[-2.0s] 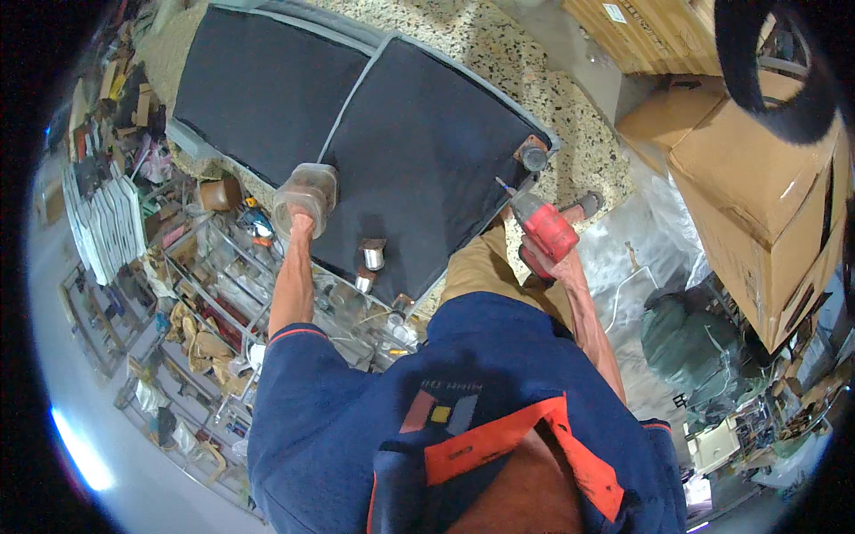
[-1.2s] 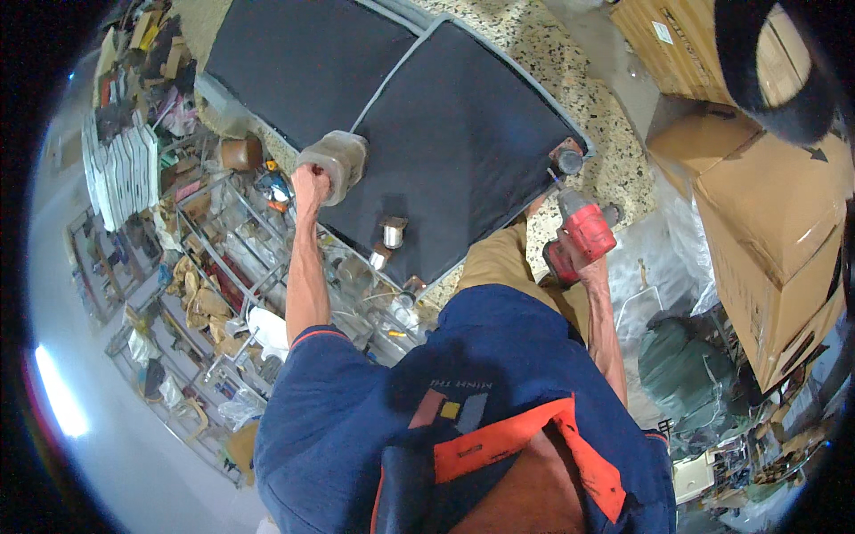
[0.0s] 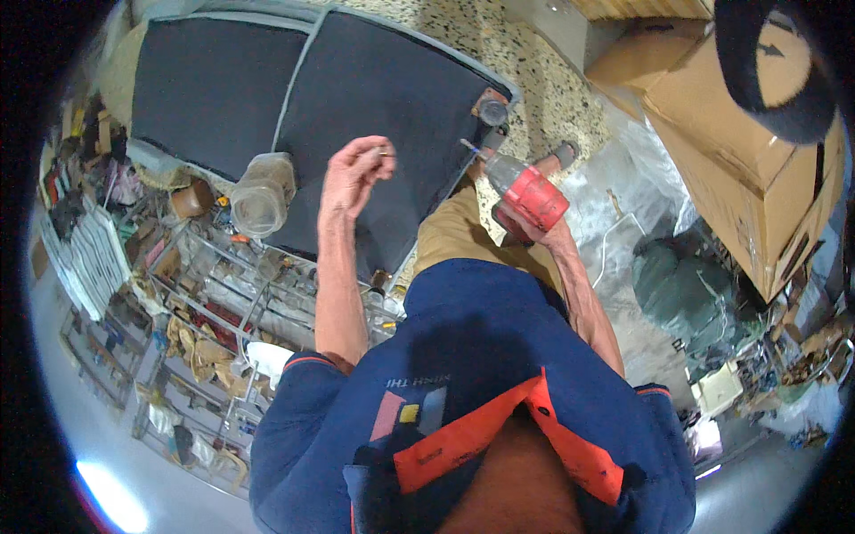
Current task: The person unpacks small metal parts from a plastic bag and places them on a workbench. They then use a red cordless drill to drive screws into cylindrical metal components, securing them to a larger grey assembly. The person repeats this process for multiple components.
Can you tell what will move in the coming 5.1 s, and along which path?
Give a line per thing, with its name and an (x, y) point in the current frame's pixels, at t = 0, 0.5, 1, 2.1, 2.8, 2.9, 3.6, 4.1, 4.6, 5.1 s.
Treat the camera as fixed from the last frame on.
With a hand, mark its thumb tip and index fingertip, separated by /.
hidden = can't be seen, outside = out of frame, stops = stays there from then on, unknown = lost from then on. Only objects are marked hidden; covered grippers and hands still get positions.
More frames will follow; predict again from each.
red cordless drill: (529, 195) (509, 211) (513, 214) (483, 171) (479, 161) (478, 159) (480, 157) (482, 156) (502, 188) (508, 208)
brass screw: (385, 151) (458, 158) (476, 154) hidden hidden hidden hidden hidden hidden hidden
left hand: (377, 151)/(383, 141) (443, 146)/(450, 151) (471, 141)/(471, 148) (464, 125)/(469, 124) (455, 136)/(468, 144) (451, 138)/(466, 147) (450, 139)/(468, 150) (458, 141)/(467, 151) (433, 144)/(429, 136) (452, 129)/(458, 131)
right hand: (505, 212)/(507, 195) (494, 228)/(498, 214) (502, 226)/(507, 200) (483, 193)/(504, 184) (495, 182)/(504, 177) (497, 181)/(504, 177) (500, 177)/(505, 175) (500, 177)/(508, 168) (504, 199)/(515, 181) (499, 216)/(505, 193)

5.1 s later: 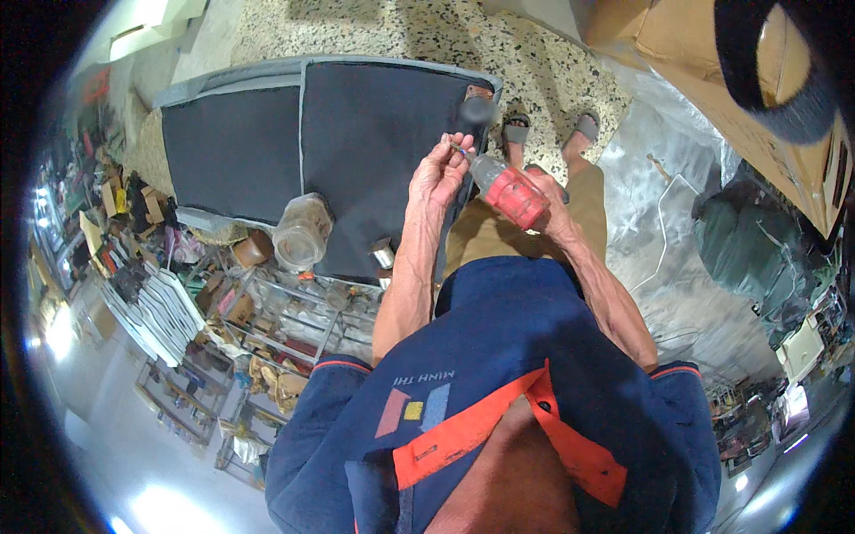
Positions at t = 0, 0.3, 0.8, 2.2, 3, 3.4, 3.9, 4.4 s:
red cordless drill: (514, 196) (514, 194) (508, 162) (506, 116) (509, 108) (510, 89) (512, 78) (513, 76)
brass screw: (456, 147) (454, 148) (462, 119) hidden hidden hidden hidden hidden
left hand: (443, 135)/(450, 135) (442, 136)/(449, 136) (458, 106)/(460, 111) (471, 96)/(477, 97) (470, 95)/(477, 93) (518, 57)/(510, 63) (509, 52)/(506, 60) (506, 50)/(502, 60)
right hand: (507, 206)/(507, 182) (507, 205)/(508, 182) (512, 172)/(517, 147) (517, 126)/(524, 116) (512, 118)/(526, 110) (518, 111)/(528, 99) (521, 105)/(526, 86) (523, 97)/(524, 83)

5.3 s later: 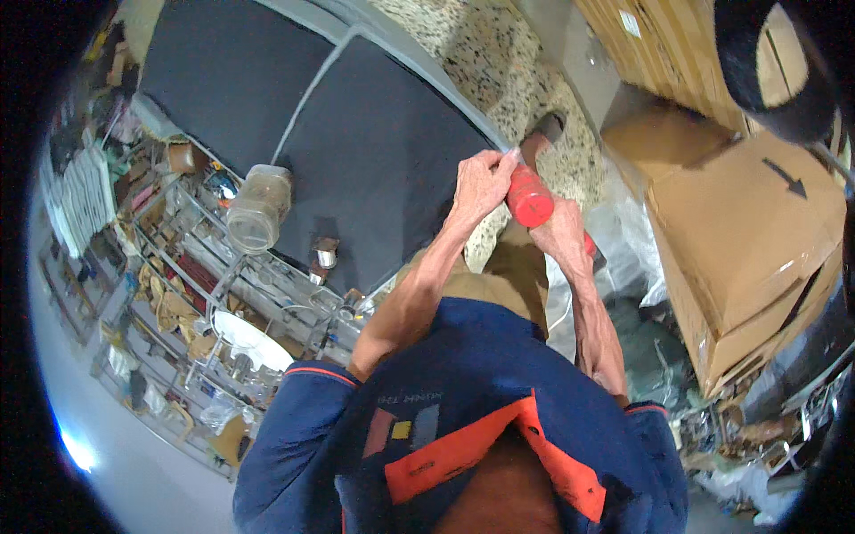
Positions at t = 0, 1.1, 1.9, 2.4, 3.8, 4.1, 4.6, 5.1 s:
red cordless drill: (528, 196) (542, 235) (544, 216) (550, 223) (584, 311) (586, 307) (621, 307) (688, 268)
clear plastic jar of screws: (259, 208) (259, 208) (259, 208) (259, 208) (259, 208) (259, 208) (264, 206) (316, 213)
chrome cylindrical sofa leg: (326, 254) (326, 254) (326, 254) (326, 254) (354, 214) (336, 228) (292, 207) (304, 227)
chrome cylindrical sofa leg: (318, 274) (318, 274) (318, 274) (318, 274) (337, 223) (320, 237) (302, 228) (283, 218)
left hand: (517, 155)/(506, 161) (551, 216)/(530, 189) (559, 232)/(546, 196) (504, 232)/(492, 204) (364, 228)/(346, 214) (349, 246)/(325, 233) (307, 214)/(295, 215) (288, 219)/(297, 222)
right hand: (530, 210)/(535, 199) (527, 241)/(535, 231) (525, 240)/(531, 228) (535, 233)/(538, 221) (559, 311)/(565, 303) (565, 311)/(571, 304) (597, 307)/(605, 300) (666, 270)/(675, 263)

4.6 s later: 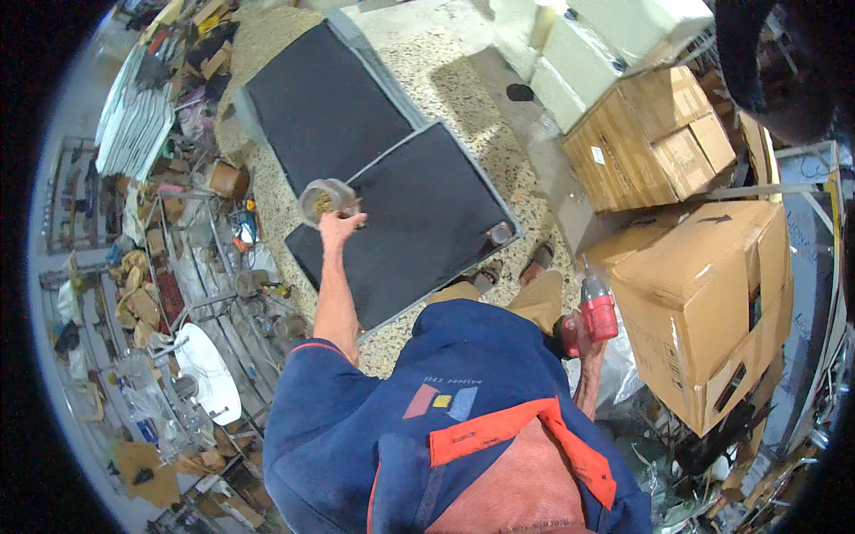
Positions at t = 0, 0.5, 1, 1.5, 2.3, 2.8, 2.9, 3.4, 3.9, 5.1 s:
red cordless drill: (597, 314) (646, 289) (646, 150) outside outside outside outside outside (222, 9) (225, 60)
clear plastic jar of screws: (329, 203) (373, 216) (393, 131) (361, 33) (324, 0) (280, 0) outside (263, 8) (225, 43) (261, 147)
chrome cylindrical sofa leg: (351, 211) (367, 214) (397, 130) (376, 31) outside outside outside outside (228, 30) (248, 127)
chrome cylindrical sofa leg: (356, 223) (350, 205) (377, 127) (361, 34) outside outside outside outside (218, 30) (241, 128)
left hand: (363, 217)/(349, 219) (362, 198)/(360, 211) (390, 118)/(388, 132) (369, 25)/(367, 35) outside outside outside outside (224, 24)/(232, 31) (243, 123)/(252, 128)
right hand: (578, 314)/(583, 313) (629, 292)/(635, 289) (623, 156)/(624, 153) outside outside outside outside outside (229, 10)/(228, 13) (233, 56)/(234, 58)

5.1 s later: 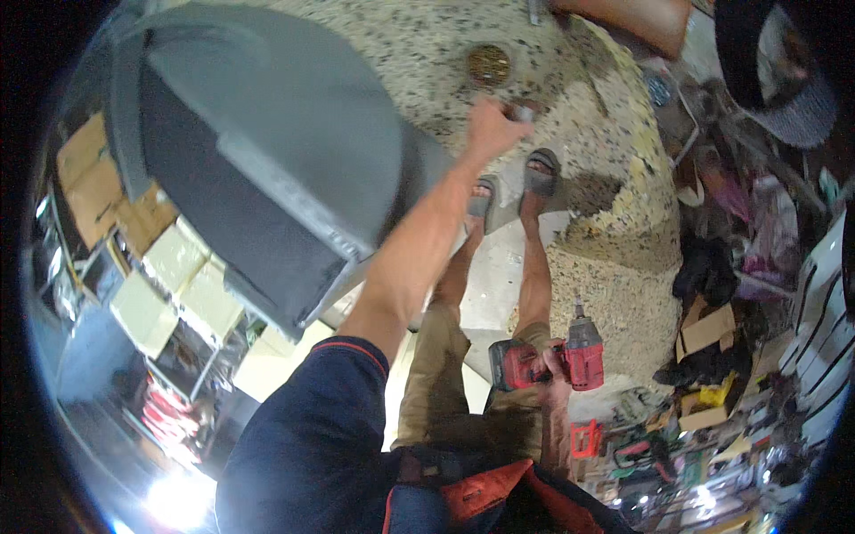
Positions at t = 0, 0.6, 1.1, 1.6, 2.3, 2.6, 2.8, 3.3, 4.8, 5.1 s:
red cordless drill: (581, 358) (610, 346) (597, 349) (494, 359) (523, 358) (597, 214) (560, 187) (537, 179) (542, 169) (541, 170)
chrome cylindrical sofa leg: (518, 115) (268, 200) stops
chrome cylindrical sofa leg: (508, 111) (228, 239) (205, 281) (243, 338) (245, 325) stops
left hand: (531, 130)/(505, 113) (289, 223)/(261, 196) (248, 267)/(235, 247) (259, 323)/(248, 323) (347, 360)/(354, 356) (436, 132)/(437, 122) (495, 81)/(494, 75) (491, 77)/(490, 67) (478, 72)/(477, 70) (471, 67)/(477, 62)
right hand: (545, 355)/(548, 348) (571, 346)/(573, 337) (560, 352)/(562, 345) (480, 377)/(476, 368) (477, 364)/(481, 354) (547, 218)/(549, 211) (528, 196)/(532, 189) (504, 185)/(505, 188) (506, 170)/(511, 176) (507, 174)/(512, 175)

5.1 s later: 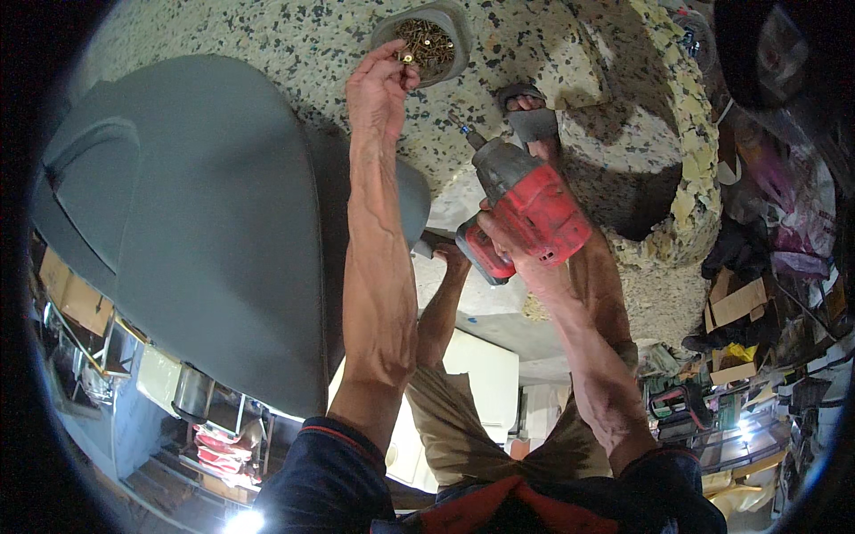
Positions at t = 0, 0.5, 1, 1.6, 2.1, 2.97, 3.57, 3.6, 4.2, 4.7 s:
red cordless drill: (533, 204) (535, 205) (559, 233) (548, 425) (482, 464) (460, 533) outside outside (406, 518) (363, 481)
chrome cylindrical sofa leg: (192, 392) (192, 392) (192, 392) (192, 392) (192, 392) (194, 393) (193, 380) (194, 378) (191, 370) (190, 368)
brass screw: (406, 57) (388, 68) (408, 95) (326, 418) (306, 455) (301, 422) (284, 431) (285, 430) (258, 395) (225, 358)
left hand: (394, 58)/(401, 46) (365, 47)/(391, 57) (384, 72)/(414, 51) (274, 385)/(296, 388) (280, 441)/(301, 445) (222, 365)/(216, 349) (221, 349)/(192, 328) (222, 347)/(192, 325) (229, 344)/(189, 315) (224, 341)/(188, 313)
right hand: (481, 225)/(490, 216) (487, 223)/(490, 210) (503, 242)/(510, 224) (472, 411)/(482, 388) (438, 441)/(433, 435) (419, 488)/(412, 486) (396, 504)/(395, 496) (397, 502)/(395, 495) (379, 480)/(372, 473) (354, 455)/(347, 444)

